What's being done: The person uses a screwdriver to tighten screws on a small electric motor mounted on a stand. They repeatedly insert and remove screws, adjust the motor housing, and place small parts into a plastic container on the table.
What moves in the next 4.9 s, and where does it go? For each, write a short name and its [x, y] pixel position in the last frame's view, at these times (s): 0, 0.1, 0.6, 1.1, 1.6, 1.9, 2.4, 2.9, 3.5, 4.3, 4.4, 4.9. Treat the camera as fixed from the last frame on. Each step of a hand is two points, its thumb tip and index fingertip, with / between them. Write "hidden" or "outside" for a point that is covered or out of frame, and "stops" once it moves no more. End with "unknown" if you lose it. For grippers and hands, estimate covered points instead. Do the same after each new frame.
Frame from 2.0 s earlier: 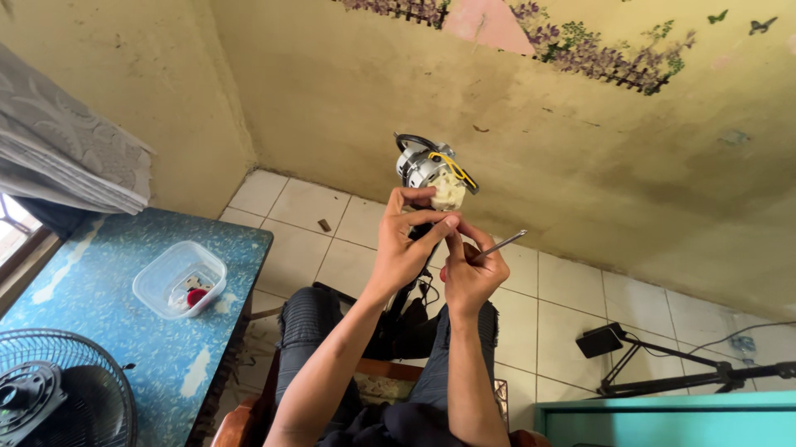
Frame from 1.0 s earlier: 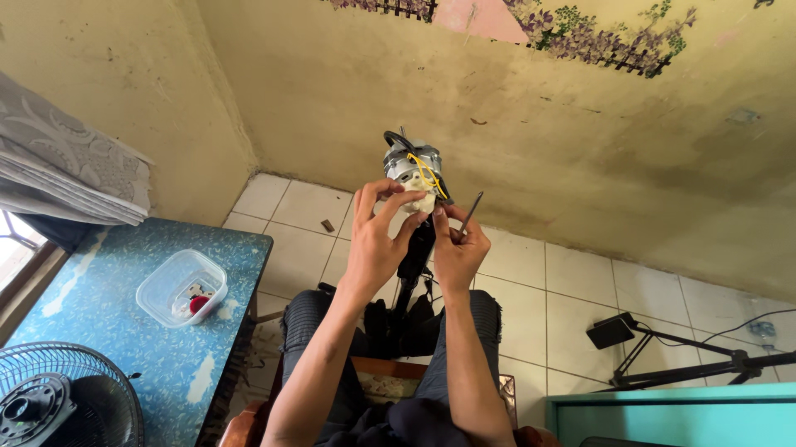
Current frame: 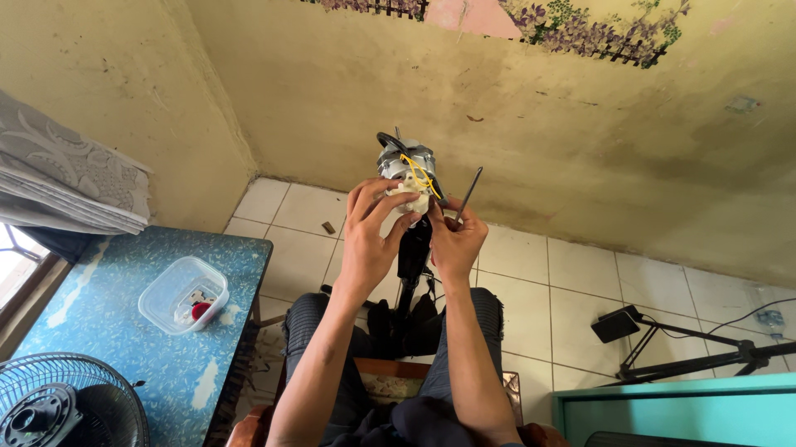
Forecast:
red-handled screwdriver: [458, 220] [456, 220] [458, 225] [468, 275] [447, 287] [441, 280] [439, 278] [447, 284] [444, 279] [445, 287] [448, 289] [473, 287]
left hand: [417, 217]/[413, 196] [416, 217]/[414, 196] [416, 215]/[413, 194] [417, 210]/[409, 187] [416, 206]/[407, 185] [415, 207]/[408, 186] [414, 208]/[409, 187] [419, 213]/[411, 189] [428, 218]/[416, 193] [428, 219]/[430, 207] [426, 217]/[429, 205] [419, 207]/[412, 198]
right hand: [431, 203]/[434, 204] [431, 203]/[434, 204] [441, 212]/[446, 211] [462, 260]/[454, 254] [439, 270]/[439, 270] [434, 263]/[433, 263] [432, 260]/[431, 262] [443, 254]/[428, 260] [447, 249]/[427, 251] [434, 326]/[439, 287] [434, 333]/[456, 287] [480, 307]/[498, 302]

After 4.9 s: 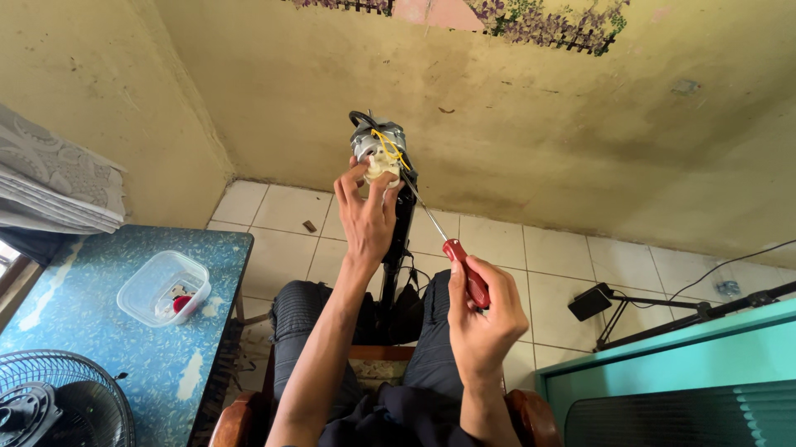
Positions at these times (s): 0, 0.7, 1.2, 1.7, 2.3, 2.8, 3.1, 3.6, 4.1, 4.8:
red-handled screwdriver: [449, 245] [450, 242] [448, 237] [448, 236] [448, 232] [452, 245] [451, 241] [432, 242] [431, 247] [423, 252]
left hand: [397, 184]/[390, 175] [398, 182]/[388, 170] [395, 186]/[404, 175] [395, 186]/[404, 175] [398, 185]/[406, 175] [397, 185]/[409, 176] [398, 184]/[407, 177] [398, 182]/[404, 172] [396, 177]/[384, 155] [398, 178]/[384, 155]
right hand: [457, 263]/[473, 256] [453, 281]/[479, 263] [448, 273]/[473, 257] [445, 263]/[464, 248] [449, 256]/[479, 245] [459, 269]/[483, 257] [456, 265]/[493, 253] [430, 257]/[457, 255] [430, 261]/[457, 272] [422, 275]/[441, 259]

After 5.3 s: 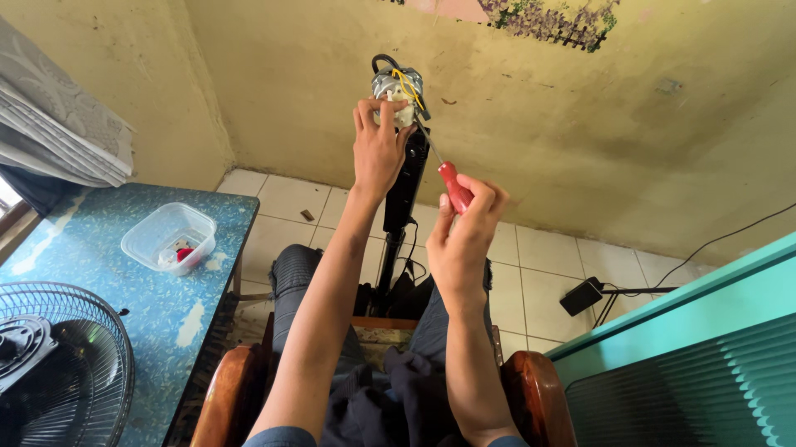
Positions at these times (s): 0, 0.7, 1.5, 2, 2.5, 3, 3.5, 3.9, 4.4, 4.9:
red-handled screwdriver: [444, 166] [450, 164] [441, 172] [446, 173] [444, 177] [440, 181] [435, 176] [430, 175] [440, 170] [449, 167]
right hand: [444, 192]/[462, 179] [451, 187]/[468, 173] [430, 199]/[460, 192] [442, 200]/[485, 185] [436, 201]/[460, 189] [432, 198]/[453, 194] [430, 190]/[442, 195] [426, 197]/[439, 178] [433, 182]/[442, 193] [438, 173]/[455, 186]

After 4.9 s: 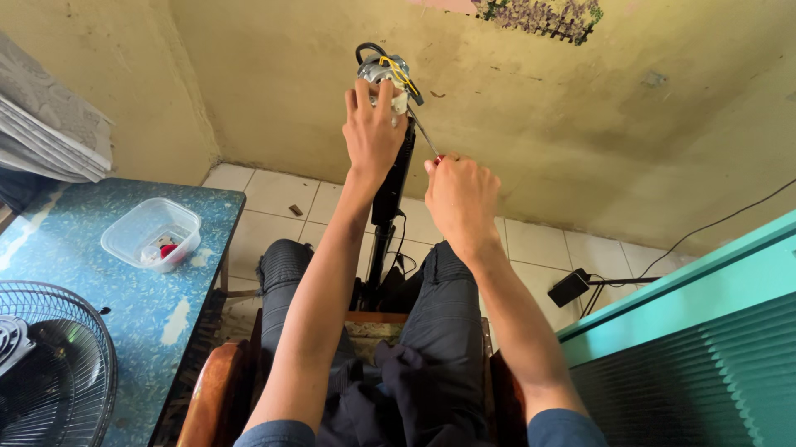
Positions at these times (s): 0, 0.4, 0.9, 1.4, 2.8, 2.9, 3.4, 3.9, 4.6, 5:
red-handled screwdriver: [439, 159] [435, 150] [432, 144] [448, 150] [439, 151] [443, 153] [443, 164] [459, 186] [365, 174] [279, 201]
fan motor on a black stand: [383, 82] [381, 83] [382, 83] [382, 83] [386, 81] [387, 83] [382, 80] [382, 90] [391, 97] [391, 97]
left hand: [400, 113]/[396, 94] [397, 115]/[395, 93] [400, 111]/[396, 92] [400, 115]/[396, 92] [399, 114]/[395, 92] [399, 115]/[393, 94] [394, 112]/[387, 91] [387, 124]/[380, 101] [326, 166]/[318, 141] [207, 211]/[198, 198]
right hand: [428, 165]/[445, 179] [428, 153]/[442, 171] [428, 157]/[441, 158] [442, 158]/[460, 175] [433, 158]/[446, 167] [435, 159]/[449, 173] [433, 157]/[441, 172] [448, 189]/[451, 201] [359, 183]/[359, 180] [269, 216]/[274, 211]

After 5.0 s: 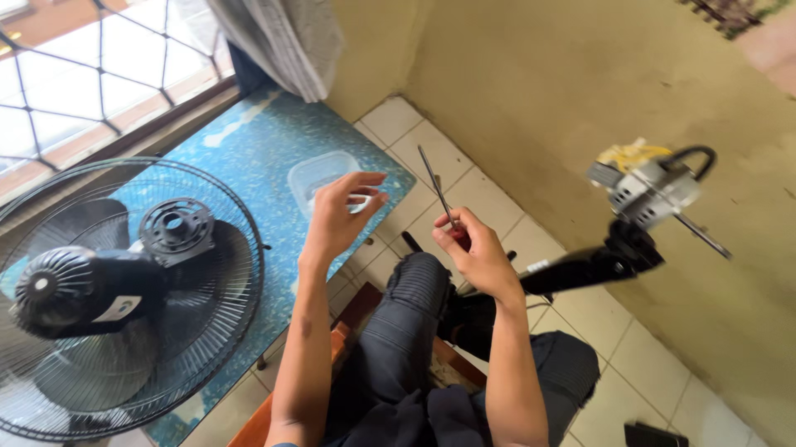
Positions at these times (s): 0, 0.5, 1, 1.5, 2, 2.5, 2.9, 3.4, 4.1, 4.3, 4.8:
red-handled screwdriver: [451, 222] [372, 200] [367, 192] [367, 201] [366, 200] [353, 197] [346, 186] [348, 170] [330, 170] stops
clear plastic container with small parts: [326, 183] [326, 183] [311, 176] [312, 182] [315, 182] [321, 180] [323, 175] stops
left hand: [385, 197]/[382, 178] [309, 198]/[305, 186] [312, 201]/[306, 185] [316, 214]/[322, 193] [320, 203]/[319, 190] [326, 192]/[323, 186] [316, 185]/[317, 174] [306, 186]/[300, 164] [314, 184]/[307, 165] [318, 182]/[312, 163] [320, 179]/[314, 162]
right hand: [435, 233]/[439, 227] [352, 201]/[357, 201] [346, 196]/[352, 192] [343, 205]/[350, 203] [342, 206]/[348, 206] [335, 209]/[343, 190] [335, 187]/[339, 183] [339, 179]/[344, 166] [324, 177]/[333, 167] [327, 179]/[334, 171] [331, 179]/[338, 170]

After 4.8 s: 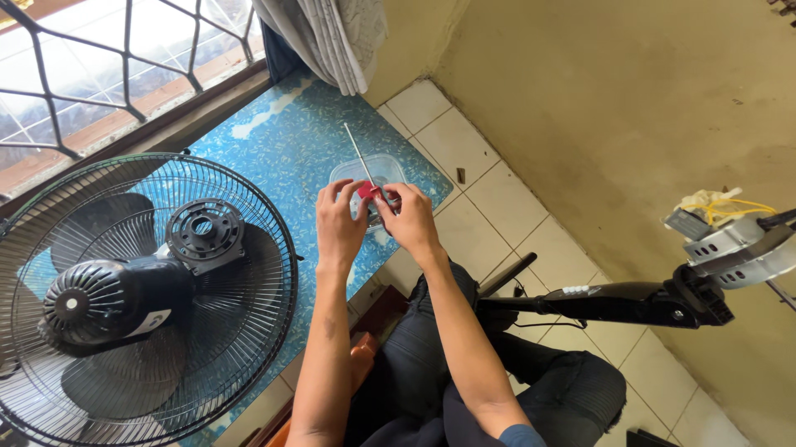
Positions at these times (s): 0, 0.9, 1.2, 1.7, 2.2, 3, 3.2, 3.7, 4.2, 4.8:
fan motor on a black stand: [731, 243] [731, 243] [731, 243] [731, 243] [731, 243] [731, 243] [731, 243] [737, 251] [715, 226] [766, 251]
round black motor cover plate: [205, 233] [205, 233] [205, 233] [210, 239] [217, 233] [478, 220] [620, 287] [755, 297] [734, 292] [749, 313]
left hand: [366, 199]/[362, 181] [315, 194]/[313, 209] [264, 210]/[247, 205] [235, 243]/[185, 238] [241, 240]/[167, 240] [465, 258]/[454, 240] [565, 284]/[565, 262] [700, 279]/[672, 197] [669, 251]/[667, 164] [681, 265]/[687, 222]
right hand: [376, 198]/[384, 187] [324, 202]/[324, 195] [282, 223]/[275, 212] [252, 245]/[236, 229] [235, 251]/[222, 215] [483, 254]/[541, 195] [621, 316]/[712, 273] [750, 317]/outside [733, 309]/outside [737, 330]/outside

